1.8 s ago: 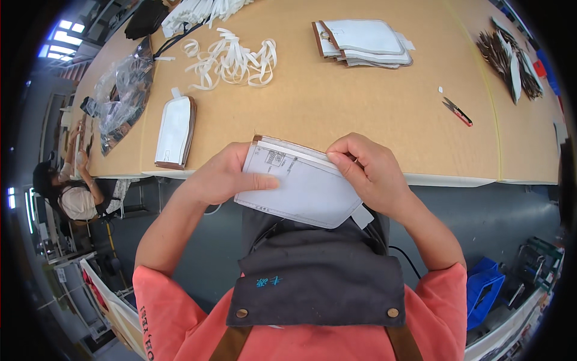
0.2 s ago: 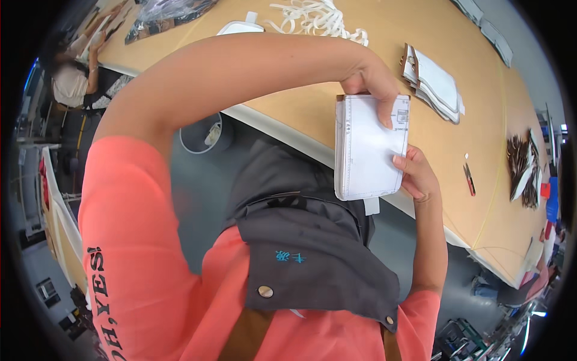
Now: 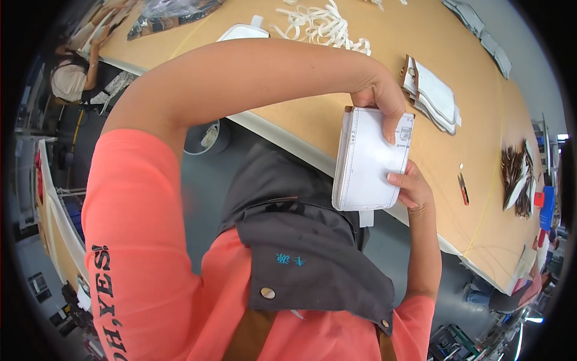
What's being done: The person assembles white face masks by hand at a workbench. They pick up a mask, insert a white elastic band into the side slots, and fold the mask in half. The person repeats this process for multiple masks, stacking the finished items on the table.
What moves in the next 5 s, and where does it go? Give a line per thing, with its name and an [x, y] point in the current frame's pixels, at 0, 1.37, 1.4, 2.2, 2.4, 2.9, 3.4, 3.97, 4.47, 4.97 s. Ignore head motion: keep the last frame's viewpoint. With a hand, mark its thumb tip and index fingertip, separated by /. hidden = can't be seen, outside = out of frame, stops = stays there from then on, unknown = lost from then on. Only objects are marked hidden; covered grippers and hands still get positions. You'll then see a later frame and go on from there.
white fabric pouch with brown trim and tab: [371, 160] [388, 162] [388, 163] [378, 167] [359, 162] [352, 148] [346, 150] [347, 149] [347, 150] [353, 150]
left hand: [388, 146]/[394, 145] [362, 123]/[384, 139] [366, 126]/[384, 137] [365, 163]/[375, 139] [351, 163]/[356, 144] [341, 147]/[341, 128] [335, 147]/[336, 128] stops
right hand: [386, 176]/[378, 158] [392, 184]/[400, 161] [391, 185]/[400, 161] [375, 190]/[388, 159] [364, 187]/[380, 150] [381, 176]/[374, 163] [371, 178]/[367, 173] [372, 170]/[370, 166] [372, 174]/[372, 170] [372, 177]/[373, 172]

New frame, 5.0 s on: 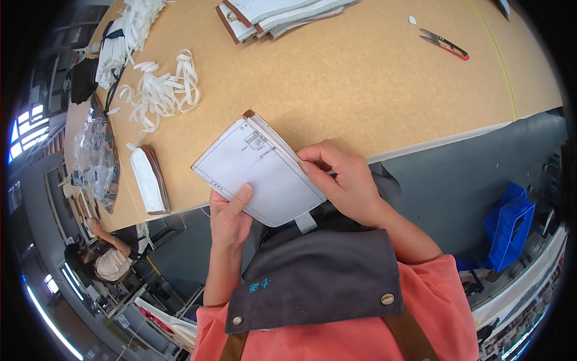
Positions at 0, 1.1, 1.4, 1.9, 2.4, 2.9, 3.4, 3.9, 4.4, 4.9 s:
white fabric pouch with brown trim and tab: [259, 171] [259, 169] [260, 169] [262, 165] [262, 169] [264, 171] [296, 155] [299, 157] [294, 156] [291, 147]
right hand: [306, 166]/[303, 159] [305, 172]/[302, 158] [306, 171]/[304, 158] [312, 166]/[312, 154] [297, 174]/[293, 141] [303, 175]/[306, 135] [308, 161]/[301, 138] [318, 157]/[313, 129] [312, 158]/[308, 130] [306, 154]/[306, 124]

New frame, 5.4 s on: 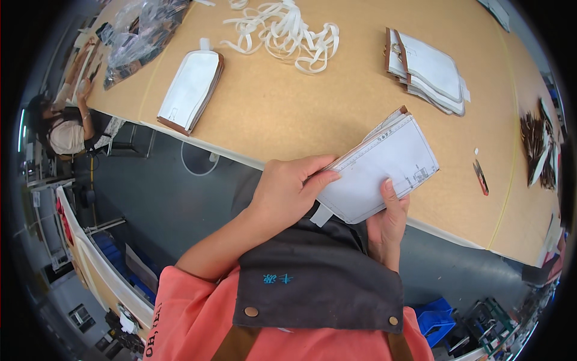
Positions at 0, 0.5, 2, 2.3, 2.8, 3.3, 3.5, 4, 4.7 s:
white fabric pouch with brown trim and tab: [376, 168] [373, 174] [338, 181] [339, 183] [341, 187] [327, 195] [328, 204] [320, 207] [327, 199]
left hand: [332, 178]/[332, 153] [345, 172]/[346, 155] [320, 152]/[322, 125] [320, 155]/[324, 128] [319, 161]/[309, 120] [310, 167]/[302, 132] [309, 197]/[303, 154] [299, 202]/[293, 162] [307, 217]/[295, 161]
right hand: [388, 179]/[388, 159] [378, 187]/[380, 163] [355, 184]/[356, 158] [368, 181]/[377, 149] [371, 187]/[402, 153] [354, 213]/[376, 177] [354, 219]/[376, 184] [341, 239]/[367, 204] [347, 227]/[376, 190]

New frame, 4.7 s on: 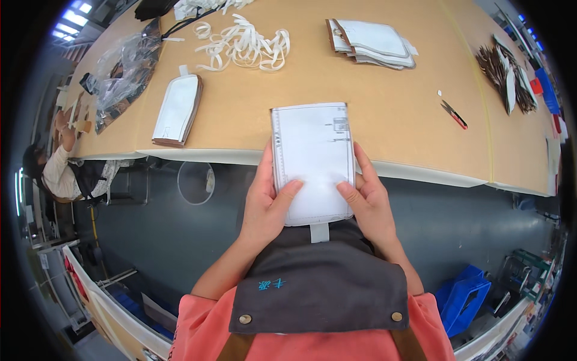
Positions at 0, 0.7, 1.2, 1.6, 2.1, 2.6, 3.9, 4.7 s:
white fabric pouch with brown trim and tab: [313, 163] [375, 142] [378, 138] [360, 139] [392, 107] [320, 133] [312, 174] [305, 180]
left hand: [298, 181]/[276, 137] [326, 159]/[319, 126] [343, 150]/[339, 111] [357, 135]/[359, 89] [341, 144]/[301, 92] [293, 141]/[293, 124] [267, 137]/[280, 134] [263, 151]/[262, 147]
right hand: [339, 184]/[356, 148] [377, 160]/[379, 134] [374, 159]/[374, 133] [355, 167]/[360, 142] [398, 125]/[392, 101] [398, 130]/[429, 82] [333, 180]/[331, 155] [324, 187]/[324, 164]

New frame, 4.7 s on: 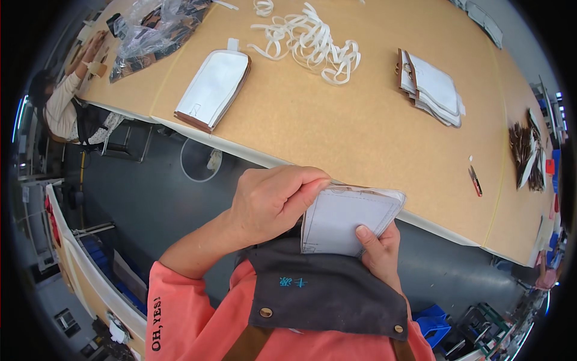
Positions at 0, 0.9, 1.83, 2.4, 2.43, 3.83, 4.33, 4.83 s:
white fabric pouch with brown trim and tab: [347, 219] [349, 214] [355, 198] [361, 199] [361, 200] [351, 196] [353, 191] [357, 193]
left hand: [320, 182]/[321, 178] [321, 193]/[330, 178] [345, 173]/[347, 146] [353, 175]/[352, 150] [353, 174]/[352, 149] [327, 161]/[331, 150] [332, 154]/[333, 144] [350, 170]/[354, 145]
right hand: [359, 227]/[361, 201] [358, 225]/[357, 201] [370, 207]/[370, 186] [373, 208]/[370, 186] [373, 207]/[370, 185] [366, 206]/[364, 187] [368, 200]/[367, 182] [370, 202]/[368, 182]

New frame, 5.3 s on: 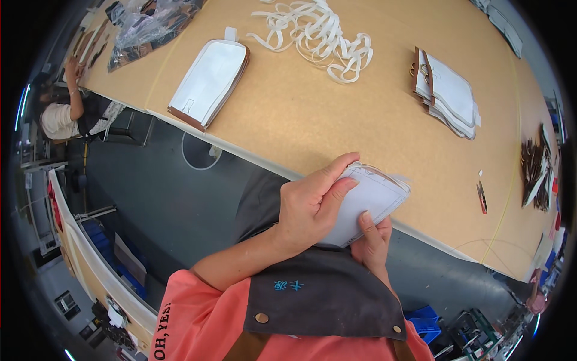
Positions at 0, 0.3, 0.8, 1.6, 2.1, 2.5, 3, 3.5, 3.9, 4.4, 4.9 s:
white fabric pouch with brown trim and tab: [354, 206] [354, 206] [352, 206] [350, 203] [349, 203] [355, 201] [369, 203] [355, 191] [360, 191] [358, 196] [362, 199]
left hand: [344, 180]/[350, 158] [347, 179]/[353, 156] [348, 181]/[353, 160] [341, 174]/[351, 152] [341, 170]/[348, 155] [349, 175]/[357, 153] [358, 197]/[368, 169] [351, 162]/[356, 139] [347, 179]/[353, 154] [346, 176]/[352, 158] [343, 186]/[347, 167]
right hand: [365, 213]/[365, 191] [365, 214]/[364, 192] [364, 213]/[364, 190] [362, 212]/[361, 188] [360, 211]/[359, 188] [365, 211]/[365, 188] [372, 214]/[370, 192] [364, 199]/[364, 177] [376, 200]/[375, 178] [376, 204]/[374, 182] [377, 206]/[376, 184]

